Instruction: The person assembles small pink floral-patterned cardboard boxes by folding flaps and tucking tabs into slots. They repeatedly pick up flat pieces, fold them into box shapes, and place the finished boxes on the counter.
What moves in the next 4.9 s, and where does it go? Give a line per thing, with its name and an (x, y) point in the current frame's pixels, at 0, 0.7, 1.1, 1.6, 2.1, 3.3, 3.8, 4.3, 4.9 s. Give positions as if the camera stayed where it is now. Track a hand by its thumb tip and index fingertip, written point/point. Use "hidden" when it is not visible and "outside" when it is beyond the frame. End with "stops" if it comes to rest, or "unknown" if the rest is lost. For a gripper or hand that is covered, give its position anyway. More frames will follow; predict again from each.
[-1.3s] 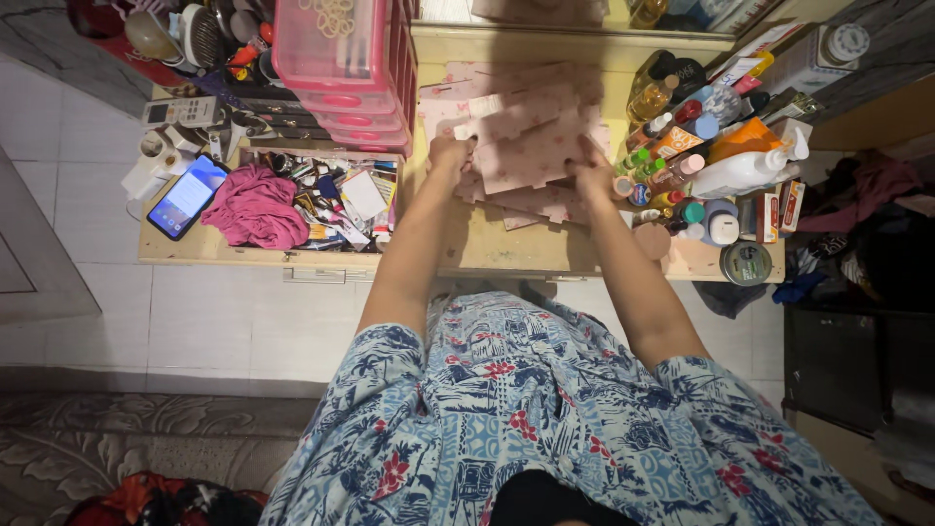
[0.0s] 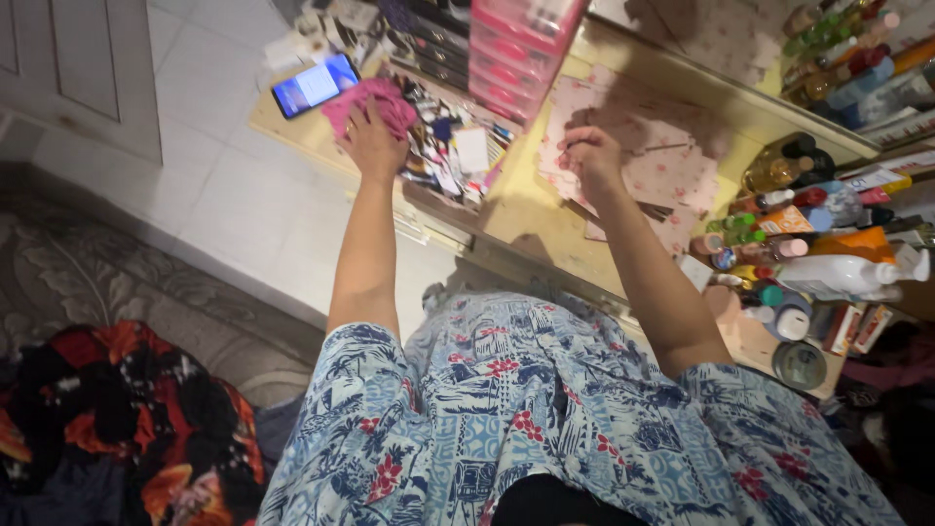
pink cloth: (371, 111) (362, 71) (356, 32) (375, 22) (304, 5) (522, 14) stops
cardboard drawer box of toiletries: (446, 153) (446, 153) (446, 153) (446, 153) (446, 153) (537, 163) (538, 160) (534, 162) (522, 176)
small white plastic packet: (470, 149) (470, 149) (470, 149) (470, 149) (470, 149) (470, 149) (470, 149) (570, 155) (586, 134)
left hand: (400, 139)/(369, 97) (347, 54)/(344, 44) (364, 47)/(352, 12) (369, 59)/(378, 50) (343, 14)/outside (456, 182)/(448, 179) (460, 175)/(454, 165) (455, 176)/(447, 166) (438, 178)/(438, 170)
right hand: (570, 151)/(570, 137) (437, 141)/(447, 81) (402, 60)/(413, 3) (448, 9)/outside (416, 79)/(393, 34) (603, 208)/(613, 212) (593, 211)/(614, 193) (565, 185)/(578, 145) (579, 159)/(589, 132)

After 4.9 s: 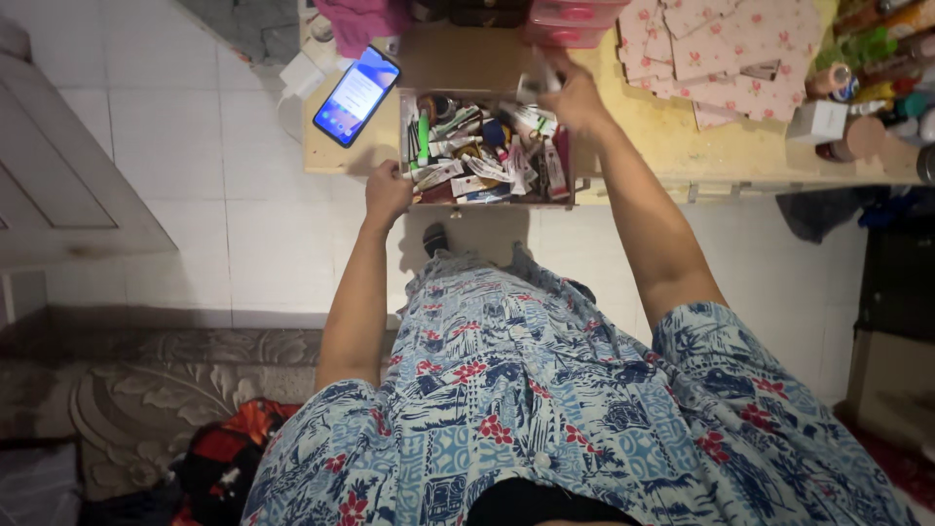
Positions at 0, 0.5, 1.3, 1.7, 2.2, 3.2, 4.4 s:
cardboard drawer box of toiletries: (486, 149) (481, 153) (485, 165) stops
small white plastic packet: (535, 80) (507, 64) stops
handful of small ointment tubes: (529, 118) (529, 118) (512, 134) (517, 137) (527, 56) (549, 63) (549, 63)
white and pink tube: (517, 164) (517, 164) (517, 164) (517, 164) (517, 164) (517, 164) (523, 143)
right hand: (541, 101)/(542, 66) (515, 81)/(505, 48) (528, 154)/(521, 124) (533, 150)/(519, 128) (538, 67)/(526, 43) (509, 202)/(512, 155) (533, 164)/(528, 145)

